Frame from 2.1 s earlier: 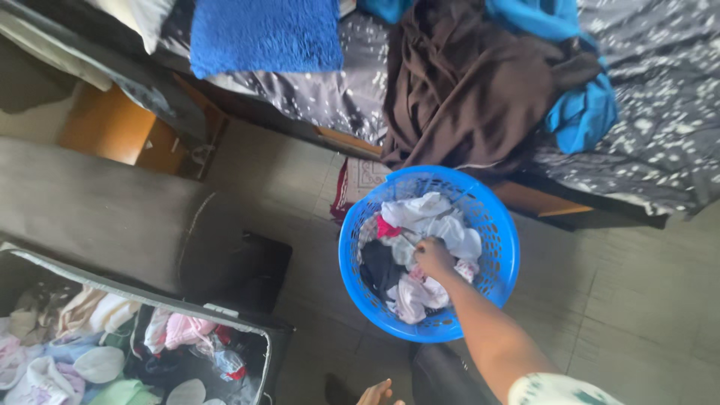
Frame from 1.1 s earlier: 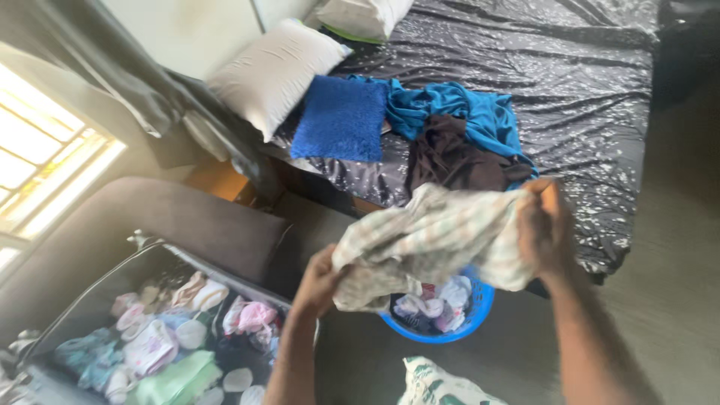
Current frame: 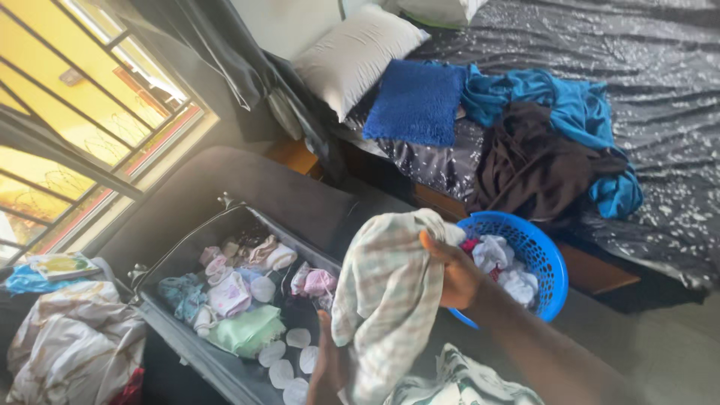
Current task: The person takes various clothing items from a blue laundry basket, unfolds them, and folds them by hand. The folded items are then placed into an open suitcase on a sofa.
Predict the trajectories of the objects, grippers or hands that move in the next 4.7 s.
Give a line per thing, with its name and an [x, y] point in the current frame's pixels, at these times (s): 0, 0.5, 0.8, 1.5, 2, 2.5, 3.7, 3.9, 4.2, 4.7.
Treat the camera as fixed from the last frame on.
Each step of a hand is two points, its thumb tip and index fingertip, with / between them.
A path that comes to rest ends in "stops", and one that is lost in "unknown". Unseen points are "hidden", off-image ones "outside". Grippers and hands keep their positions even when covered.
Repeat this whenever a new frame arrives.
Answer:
pastel plaid garment: [388, 295] [426, 289] [411, 291] [399, 253] [382, 230] [383, 225] [419, 273] [401, 290] [408, 296] [404, 243]
left hand: [320, 311]/[360, 298] [330, 277]/[360, 270] [332, 266]/[357, 263] [308, 230]/[315, 231] [296, 216]/[303, 216] [259, 219]/[253, 201] [377, 260]/[375, 227] [389, 278]/[396, 248] [395, 271]/[398, 247] [356, 210]/[370, 208]
right hand: [428, 231]/[386, 237] [497, 252]/[439, 228] [523, 230]/[469, 227] [489, 185]/[482, 184] [464, 196]/[468, 177] [478, 184]/[474, 164] [472, 196]/[448, 177] [415, 248]/[393, 237] [413, 220]/[398, 210] [445, 205]/[410, 209]

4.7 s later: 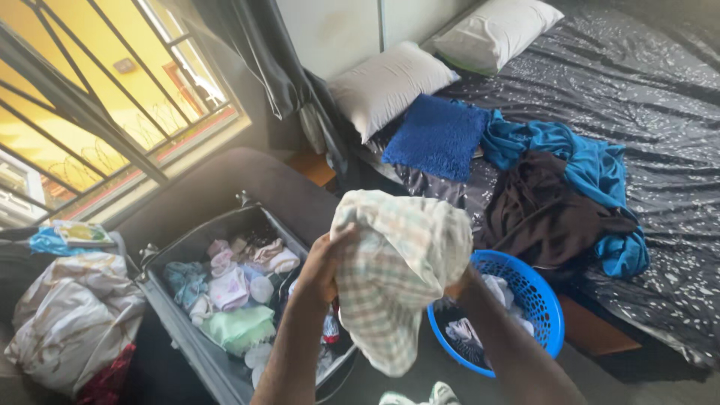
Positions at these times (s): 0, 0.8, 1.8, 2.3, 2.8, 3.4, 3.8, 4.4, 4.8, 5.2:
pastel plaid garment: [396, 264] [360, 331] [292, 286] [253, 230] [260, 228] [255, 245] stops
pale pink baby garment: [461, 332] [461, 332] [461, 332] [461, 332] [461, 332] [461, 332] [461, 332] [461, 332] [457, 323] [478, 303]
left hand: [355, 229]/[368, 229] [348, 362]/[331, 318] [268, 300]/[256, 302] [268, 251]/[256, 240] [267, 255]/[258, 238] [354, 361]/[344, 322] [366, 399]/[370, 358] [458, 378]/[454, 351] [461, 390]/[456, 366] [455, 346]/[444, 330]
right hand: [438, 235]/[406, 235] [388, 337]/[382, 317] [308, 280]/[321, 269] [270, 249]/[268, 229] [283, 255]/[279, 237] [365, 366]/[369, 333] outside [480, 348]/[480, 346] [465, 343]/[465, 337] [491, 304]/[480, 302]

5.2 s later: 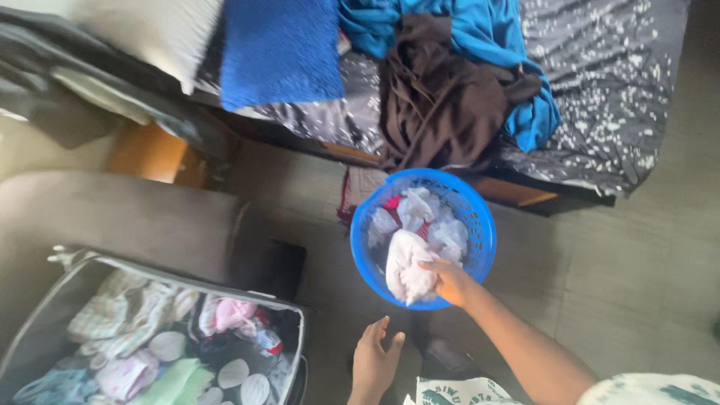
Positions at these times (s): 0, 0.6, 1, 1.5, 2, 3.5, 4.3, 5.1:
pale pink baby garment: [409, 267] outside outside outside outside outside outside outside
left hand: [401, 340]/[385, 321] outside outside outside outside outside outside outside
right hand: [423, 263]/[412, 259] outside/[327, 380] outside outside outside [237, 393]/[248, 385] outside [252, 384]/[254, 379]

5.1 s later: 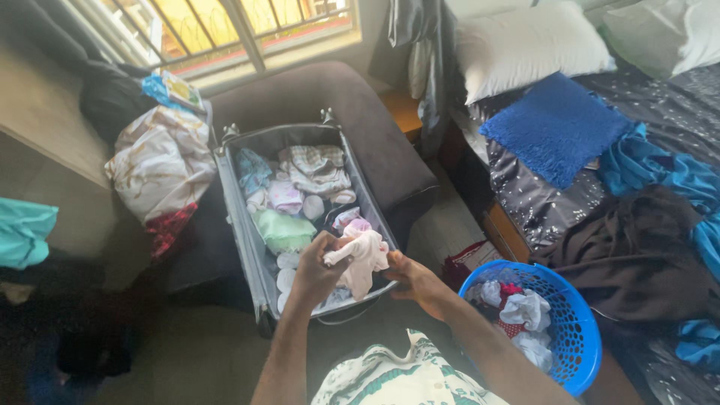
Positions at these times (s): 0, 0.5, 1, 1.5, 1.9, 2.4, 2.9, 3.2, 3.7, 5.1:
pale pink baby garment: [362, 261] [351, 294] [296, 187] [288, 169] [277, 175] stops
red striped and polka-dot garment: [510, 328] [510, 328] [510, 328] [510, 328] [510, 328] [510, 328] [510, 328] [507, 319] [595, 311] [510, 232]
left hand: [350, 261]/[341, 252] [340, 286]/[338, 280] [282, 174]/[269, 172] [292, 183]/[285, 164] [369, 236]/[364, 206] [469, 342]/[477, 311] [454, 367]/[457, 346] [458, 362]/[459, 344] [508, 308]/[501, 310] [431, 228]/[441, 212]
right hand: [400, 254]/[383, 258] [354, 289]/[342, 281] [298, 169]/[297, 172] [290, 169]/[292, 165] [390, 243]/[397, 230] [485, 366]/[493, 365] [485, 326]/[502, 334] [489, 321]/[492, 329] [589, 339]/[576, 317] [559, 225]/[562, 226]

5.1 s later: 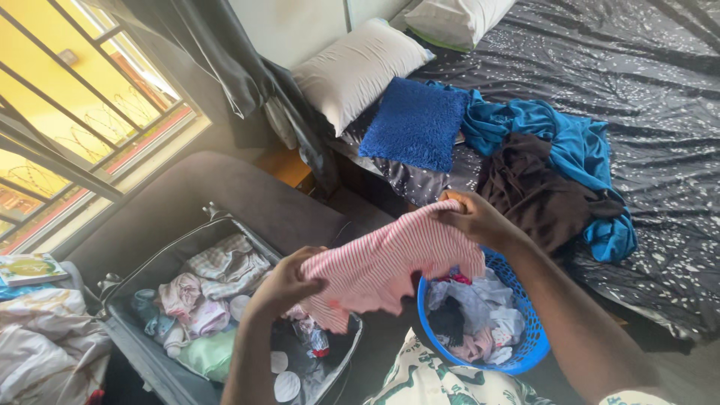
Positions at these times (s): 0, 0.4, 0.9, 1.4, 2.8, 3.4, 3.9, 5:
red striped and polka-dot garment: [388, 261] [377, 262] [366, 305] [353, 363] [156, 329] stops
white cloth with faint print: [456, 295] [456, 295] [456, 295] [456, 295] [456, 295] [456, 295] [457, 287] [518, 252]
left hand: [329, 287]/[332, 265] [364, 270]/[343, 244] [333, 258]/[353, 260] [359, 377]/[344, 346] [263, 318]/[246, 309] [443, 364]/[443, 341] [443, 381]/[436, 363] [467, 263]/[450, 229]
right hand: [432, 220]/[436, 217] [377, 294]/[378, 268] [391, 321]/[362, 274] [354, 336]/[339, 325] [280, 317]/[273, 302] [486, 337]/[489, 331] [464, 316]/[481, 307] [541, 305]/[546, 305]

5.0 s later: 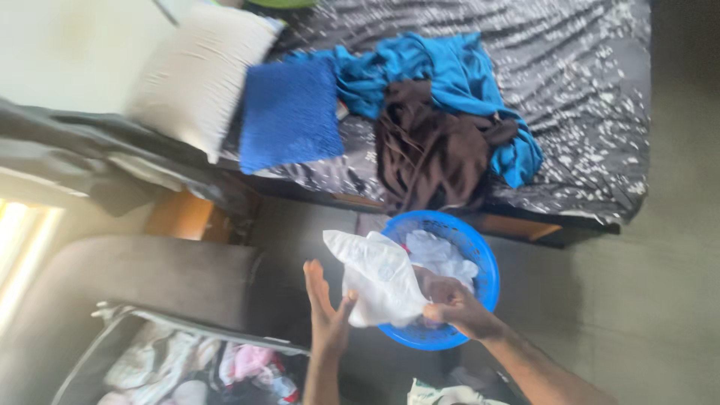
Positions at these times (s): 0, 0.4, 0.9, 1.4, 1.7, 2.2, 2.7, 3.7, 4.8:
white cloth with faint print: [380, 279] [302, 379] [228, 392] outside [237, 369] [307, 356] [275, 376] outside outside
left hand: [354, 293]/[327, 265] [244, 351]/[242, 325] outside/[194, 378] outside/[180, 388] outside/[141, 396] [240, 364]/[217, 365] outside/[213, 389] outside outside
right hand: [426, 313]/[434, 308] [349, 393]/[356, 352] [235, 366]/[233, 357] [299, 381]/[282, 346] [335, 296]/[306, 262] [327, 321]/[329, 282] [344, 342]/[316, 313] [285, 360]/[278, 335] [308, 400]/[313, 396]

